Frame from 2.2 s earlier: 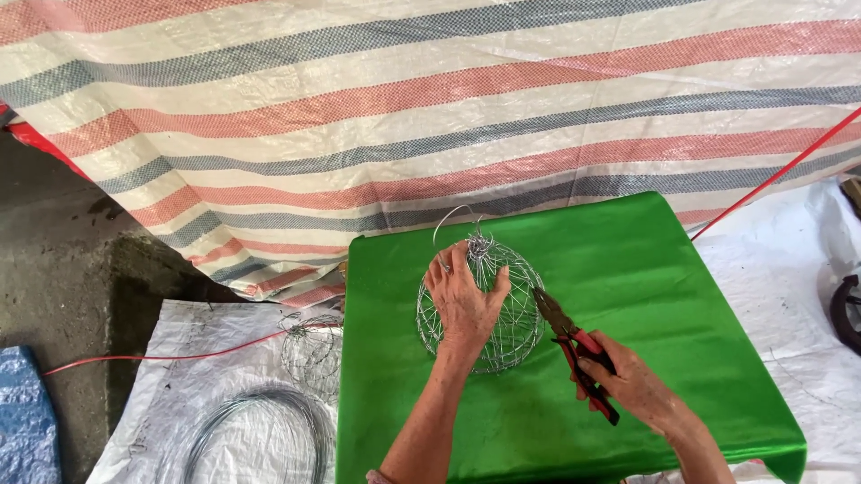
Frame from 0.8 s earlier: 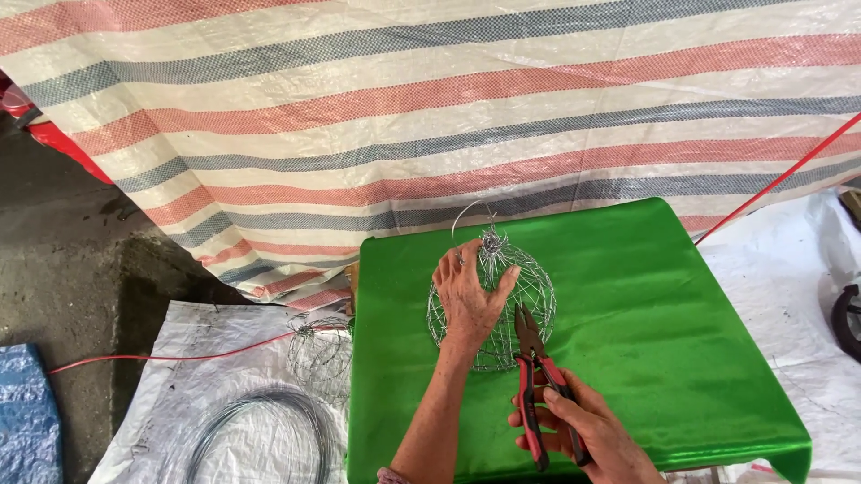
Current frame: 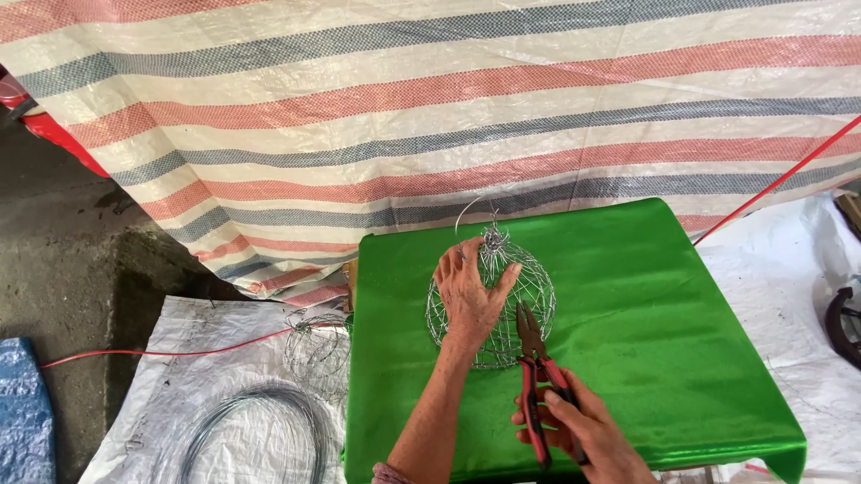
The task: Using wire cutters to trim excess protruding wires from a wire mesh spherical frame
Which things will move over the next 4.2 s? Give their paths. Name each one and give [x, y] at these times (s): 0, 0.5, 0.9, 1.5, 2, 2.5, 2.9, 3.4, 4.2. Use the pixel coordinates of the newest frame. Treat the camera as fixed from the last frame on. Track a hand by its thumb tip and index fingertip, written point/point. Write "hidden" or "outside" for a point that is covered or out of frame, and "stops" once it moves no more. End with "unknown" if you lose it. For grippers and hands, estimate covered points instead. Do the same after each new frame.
red and black wire cutters: [537, 362] [545, 372] [535, 364] [535, 357] [541, 371] [530, 368] [526, 368] [527, 365] [540, 379]
left hand: [517, 267]/[483, 244] [501, 280]/[482, 242] [503, 280]/[484, 245] [504, 278]/[482, 246] [499, 277]/[481, 243] [493, 275]/[481, 243] stops
right hand: [549, 397]/[534, 370] [562, 400]/[543, 377] [551, 391]/[531, 374] [548, 386]/[530, 375] [558, 399]/[542, 378] [546, 399]/[529, 381] [537, 396]/[523, 384] [539, 391]/[523, 381] [554, 408]/[539, 390]

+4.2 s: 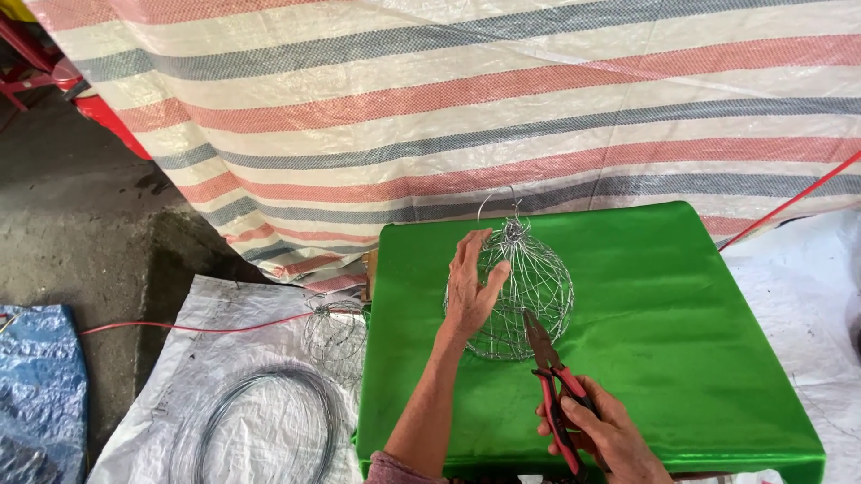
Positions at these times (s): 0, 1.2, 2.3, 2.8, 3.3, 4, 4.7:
wire mesh spherical frame: [511, 294] [515, 291] [514, 294] [513, 294] [512, 293] [513, 295] [489, 280]
red and black wire cutters: [552, 371] [528, 352] [560, 372] [605, 342] [599, 341] stops
left hand: [504, 264]/[490, 231] [488, 274]/[479, 248] [471, 260]/[478, 250] [481, 258]/[491, 238] [492, 254]/[492, 236] [498, 252]/[504, 239] [474, 233]/[474, 223]
right hand: [564, 400]/[550, 382] [544, 379]/[523, 368] [581, 403]/[555, 376] [616, 358]/[595, 338] [611, 357]/[590, 337] stops

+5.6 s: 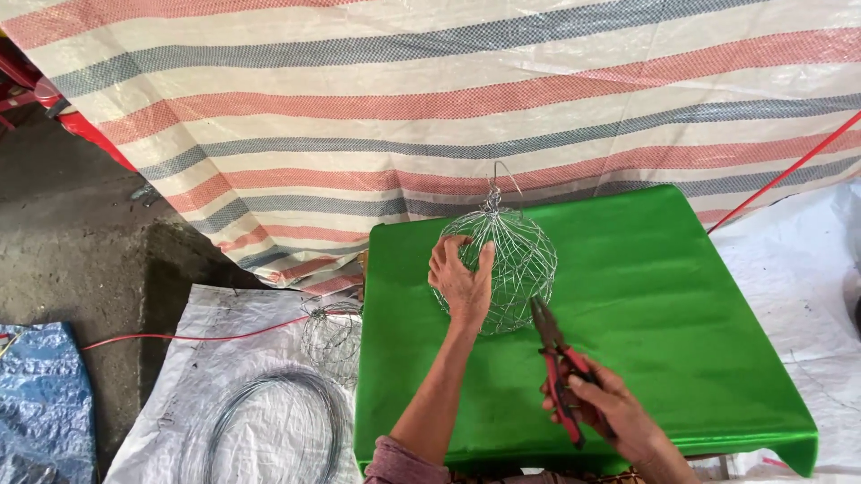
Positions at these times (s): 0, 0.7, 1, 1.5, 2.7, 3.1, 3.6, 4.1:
red and black wire cutters: [556, 354] [515, 348] [515, 349] [517, 352] [518, 341] [522, 356] [517, 351] [527, 365]
left hand: [490, 246]/[470, 242] [495, 266]/[477, 243] [500, 267]/[477, 245] [499, 268]/[479, 246] [489, 266]/[479, 246] [497, 269]/[478, 248] [509, 273]/[477, 248] [507, 273]/[477, 249]
right hand: [572, 385]/[557, 359] [521, 377]/[508, 360] [517, 376]/[506, 362] [513, 376]/[511, 365] [513, 369]/[512, 356] [525, 385]/[515, 368] [515, 378]/[512, 364] [533, 391]/[520, 377]

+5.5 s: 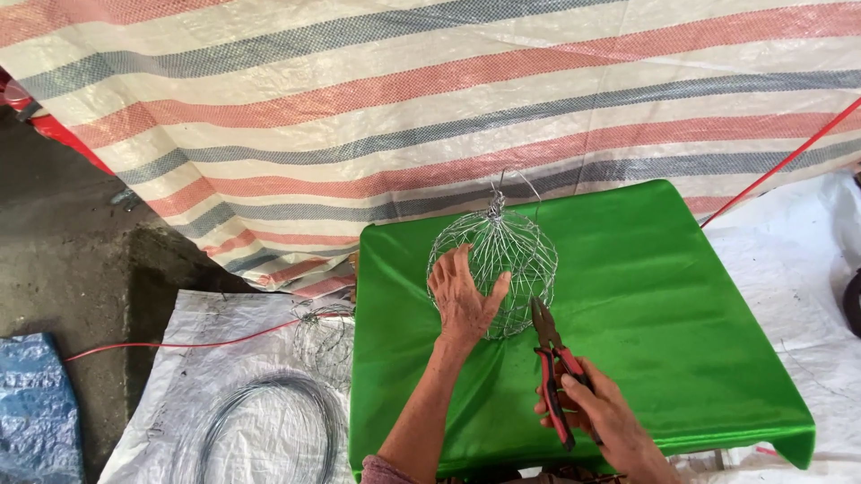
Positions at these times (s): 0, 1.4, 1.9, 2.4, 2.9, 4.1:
wire mesh spherical frame: [494, 273] [493, 272] [492, 272] [488, 270] [477, 259] [505, 270]
red and black wire cutters: [552, 352] [517, 346] [535, 354] [592, 323] [595, 321] [586, 328]
left hand: [505, 274]/[471, 248] [501, 273]/[472, 250] [478, 269]/[463, 244] [467, 247]/[463, 248] [455, 238]/[448, 243] [511, 277]/[496, 258]
right hand: [565, 381]/[551, 364] [518, 378]/[510, 368] [547, 386]/[530, 367] [596, 344]/[585, 328] [601, 342]/[588, 325] [595, 358]/[582, 342]

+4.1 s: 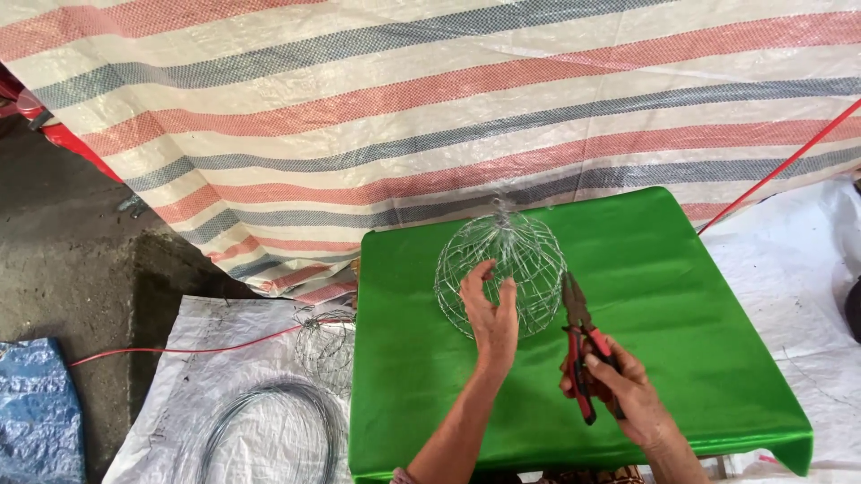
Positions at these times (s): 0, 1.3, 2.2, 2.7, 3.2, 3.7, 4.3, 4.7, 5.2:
red and black wire cutters: [581, 332] [548, 324] [552, 318] [553, 316] [569, 350] [549, 355] [535, 338] [529, 332] [530, 331]
left hand: [507, 281]/[492, 263] [526, 254]/[496, 218] [523, 253]/[495, 219] [523, 255]/[495, 219] [526, 255]/[494, 219] [524, 254]/[494, 219] [524, 255]/[494, 219] [511, 248]/[496, 219] [508, 246]/[494, 220]
right hand: [590, 361]/[577, 345] [555, 350]/[543, 338] [560, 341]/[549, 337] [563, 338]/[546, 333] [579, 378]/[564, 363] [562, 380]/[545, 367] [543, 365]/[530, 354] [536, 358]/[525, 344] [541, 357]/[528, 343]

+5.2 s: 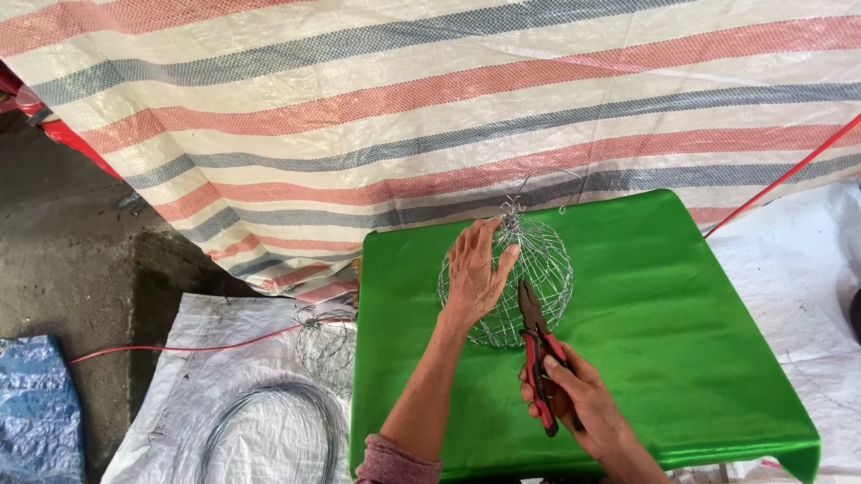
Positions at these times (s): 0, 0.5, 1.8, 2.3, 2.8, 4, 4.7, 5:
red and black wire cutters: [535, 336] [537, 343] [536, 346] [527, 338] [528, 339] [526, 351] [527, 354] [530, 369]
right hand: [546, 362]/[532, 347] [542, 374]/[529, 357] [546, 373]/[527, 358] [538, 366]/[519, 350] [531, 368]/[525, 358] [542, 381]/[523, 359] [538, 387]/[522, 368] [541, 399]/[523, 379]

